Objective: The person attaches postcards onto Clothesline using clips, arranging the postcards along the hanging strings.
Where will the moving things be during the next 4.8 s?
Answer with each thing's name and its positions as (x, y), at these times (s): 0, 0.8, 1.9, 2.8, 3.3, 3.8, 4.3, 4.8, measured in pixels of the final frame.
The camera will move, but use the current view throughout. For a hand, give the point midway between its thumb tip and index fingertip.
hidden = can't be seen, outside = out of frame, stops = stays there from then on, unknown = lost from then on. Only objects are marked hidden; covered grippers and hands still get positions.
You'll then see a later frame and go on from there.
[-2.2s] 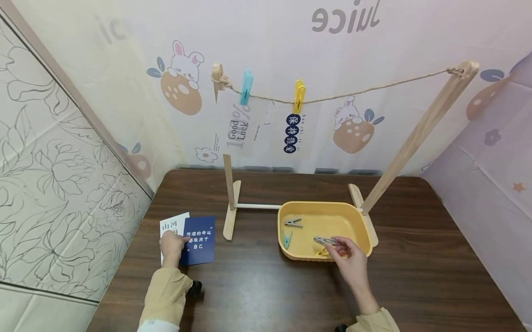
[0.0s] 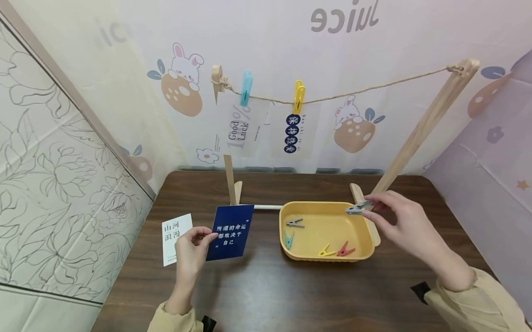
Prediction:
navy blue postcard: (230, 231) (266, 225) (303, 209) (321, 182) (326, 166) (333, 155) (342, 144) (346, 135)
gray clothespin: (359, 208) (366, 189) (378, 149) (381, 123) (378, 108) (376, 93) (372, 80) (370, 74)
left hand: (221, 235) (255, 227) (293, 211) (309, 183) (315, 168) (321, 157) (330, 147) (334, 138)
right hand: (375, 209) (381, 185) (394, 145) (399, 119) (397, 101) (395, 84) (391, 71) (389, 63)

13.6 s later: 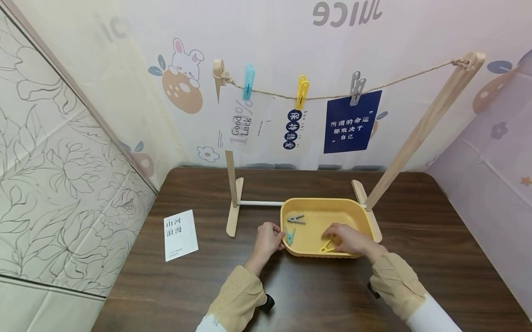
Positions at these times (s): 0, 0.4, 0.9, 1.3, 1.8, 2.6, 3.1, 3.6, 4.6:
yellow clothespin: (327, 247) (326, 246) (323, 243) (324, 242) (323, 240) (332, 238) (338, 237) (342, 238) (344, 242)
left hand: (292, 234) (291, 235) (292, 235) (292, 235) (291, 234) (259, 229) (225, 231) (195, 236) (178, 237)
right hand: (336, 246) (337, 248) (334, 245) (338, 245) (338, 243) (346, 240) (353, 239) (357, 240) (360, 246)

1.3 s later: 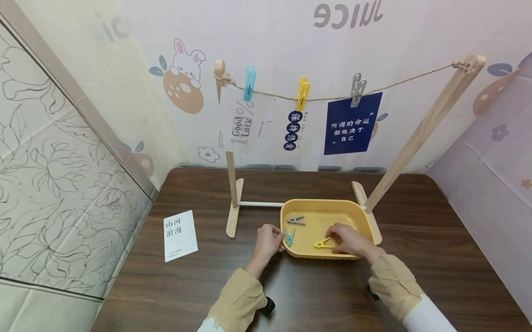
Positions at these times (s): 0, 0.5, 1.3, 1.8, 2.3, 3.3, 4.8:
yellow clothespin: (324, 243) (323, 241) (332, 240) (338, 238) (342, 239) (344, 243) (346, 243)
left hand: (292, 236) (291, 235) (259, 230) (225, 232) (195, 236) (177, 237) (175, 237)
right hand: (338, 246) (338, 244) (346, 241) (353, 241) (357, 241) (360, 248) (361, 249)

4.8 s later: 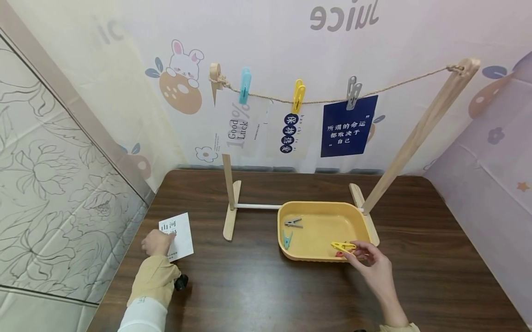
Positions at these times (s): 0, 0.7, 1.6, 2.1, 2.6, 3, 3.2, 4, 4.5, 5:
white postcard with large black Chinese characters: (175, 237) (176, 237) (178, 238) (178, 238) (176, 239) (178, 240) (178, 238) (194, 231) (213, 223) (240, 221)
yellow clothespin: (343, 246) (342, 247) (343, 249) (342, 249) (347, 248) (349, 245) (352, 243) (362, 235) (368, 225) (371, 211)
left hand: (171, 240) (175, 239) (174, 240) (175, 242) (173, 243) (167, 241) (169, 237) (187, 230) (204, 225) (231, 222)
right hand: (358, 251) (358, 252) (358, 253) (358, 253) (362, 252) (365, 249) (368, 247) (380, 240) (385, 229) (388, 215)

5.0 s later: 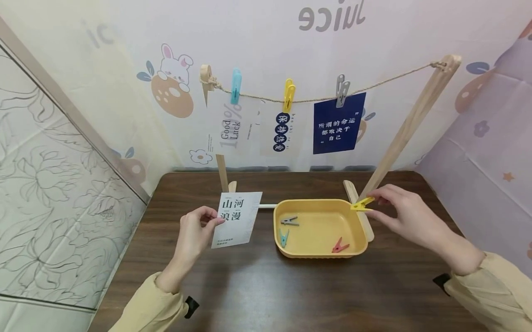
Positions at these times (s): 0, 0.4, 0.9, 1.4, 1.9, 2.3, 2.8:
white postcard with large black Chinese characters: (236, 219) (261, 217) (292, 211) (314, 199) (331, 185) (341, 173) (356, 159)
yellow clothespin: (362, 205) (367, 197) (378, 179) (389, 160) (396, 140) (400, 123) (404, 105)
left hand: (227, 221) (252, 218) (283, 212) (305, 200) (322, 186) (333, 174) (348, 160)
right hand: (378, 208) (380, 199) (391, 180) (404, 163) (412, 141) (415, 123) (422, 103)

